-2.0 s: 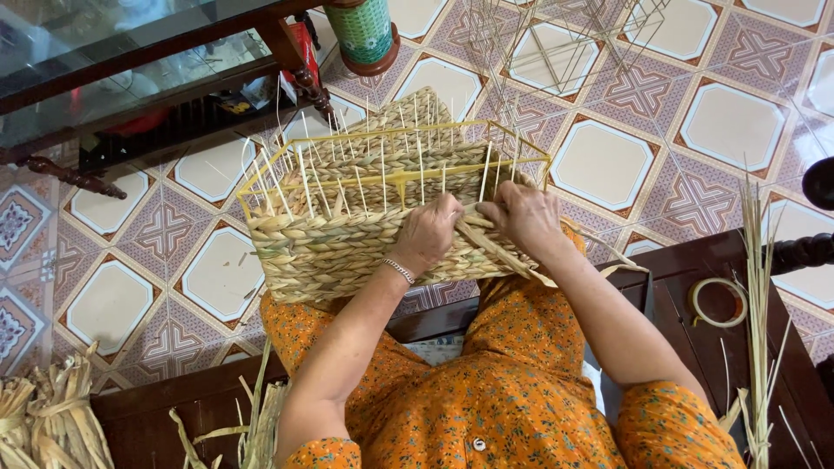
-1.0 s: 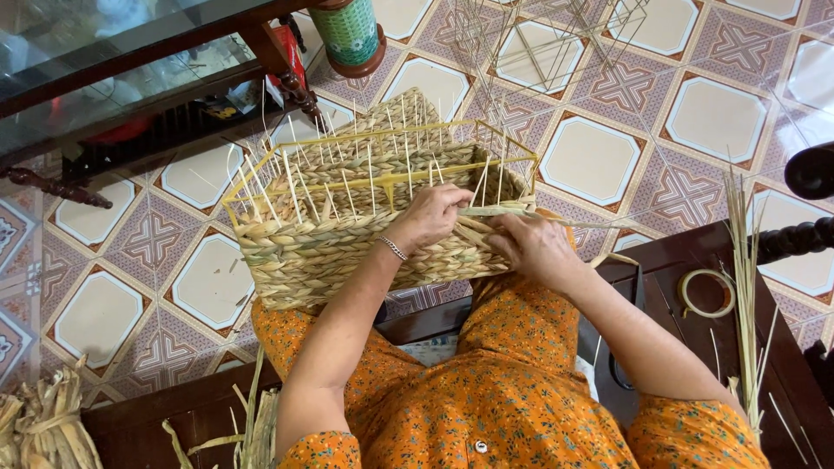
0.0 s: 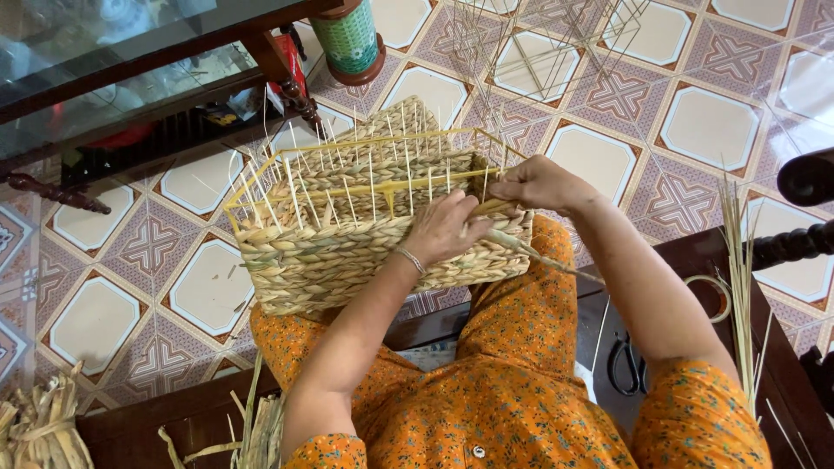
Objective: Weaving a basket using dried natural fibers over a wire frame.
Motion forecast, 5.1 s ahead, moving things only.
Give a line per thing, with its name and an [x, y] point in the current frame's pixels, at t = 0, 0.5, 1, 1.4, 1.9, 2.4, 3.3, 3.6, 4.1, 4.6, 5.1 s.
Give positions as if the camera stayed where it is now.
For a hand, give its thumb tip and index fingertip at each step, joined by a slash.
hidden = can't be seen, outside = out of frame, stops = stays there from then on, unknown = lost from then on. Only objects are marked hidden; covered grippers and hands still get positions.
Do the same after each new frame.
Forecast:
left hand: [484, 226]/[466, 227] [464, 215]/[456, 218] [463, 194]/[449, 156] [468, 204]/[478, 199] [489, 223]/[479, 221] [475, 212]/[471, 207] [476, 199]/[482, 198] [484, 225]/[491, 212] [495, 206]/[494, 200] [488, 192]/[484, 188] [486, 201]/[502, 194]
right hand: [495, 193]/[497, 203] [478, 206]/[500, 204] [496, 217]/[509, 205] [499, 234]/[513, 233] [502, 201]/[502, 206] [487, 207]/[516, 205] [519, 238]/[534, 228] [517, 186]/[518, 186] [520, 183]/[528, 190] [521, 207]/[532, 203] [510, 251]/[525, 223]

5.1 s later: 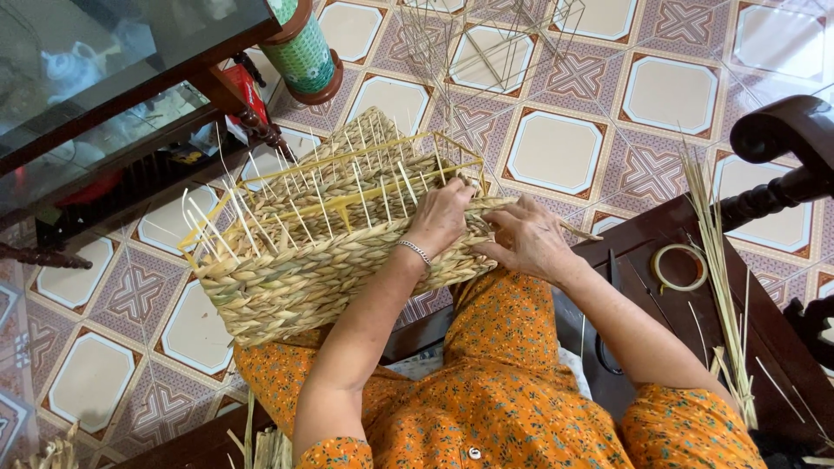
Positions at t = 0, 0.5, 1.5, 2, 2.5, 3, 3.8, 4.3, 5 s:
partly woven basket on yellow wire frame: [339, 238] [343, 240] [342, 242] [341, 241] [341, 242] [332, 242] [329, 238] [331, 241] [322, 247]
left hand: [453, 205]/[468, 196] [459, 220]/[478, 201] [469, 213]/[470, 201] [482, 202]/[477, 195] [473, 211]/[468, 217] [456, 200]/[453, 200] [451, 189]/[447, 198] [314, 279]/[317, 272] [262, 452]/[261, 451]
right hand: [480, 252]/[490, 222] [499, 204]/[482, 194] [490, 202]/[490, 199] [490, 197]/[490, 197] [483, 201]/[490, 199] [486, 207]/[493, 210] [470, 210]/[484, 196] [458, 190]/[469, 202] [448, 186]/[457, 195]

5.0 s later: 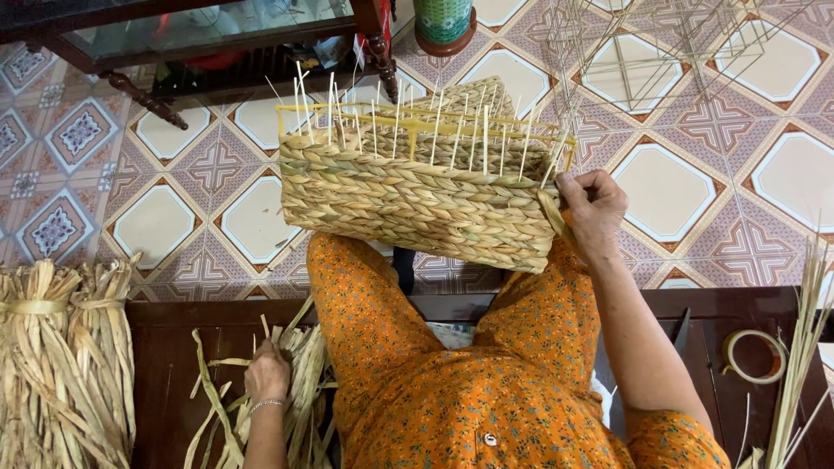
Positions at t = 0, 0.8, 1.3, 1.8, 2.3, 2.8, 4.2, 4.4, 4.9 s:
long dried fiber strand: [276, 341] [547, 204] [670, 263] [672, 253] [715, 235] [710, 245] [578, 229] [580, 223] [570, 236]
left hand: [277, 347]/[276, 346] [515, 219]/[514, 211] [538, 181]/[540, 162] [536, 195]/[533, 198] [538, 183]/[532, 193] [557, 177]/[566, 166] [562, 183]/[546, 196] [549, 187]/[542, 201] [534, 177]/[523, 193]
right hand: [565, 175]/[569, 187] [560, 210]/[557, 209] [763, 131]/[761, 123] [561, 191]/[568, 193] [556, 185]/[570, 184] [558, 240]/[552, 216] [582, 183]/[587, 183] [604, 169]/[582, 169] [642, 178]/[629, 173]

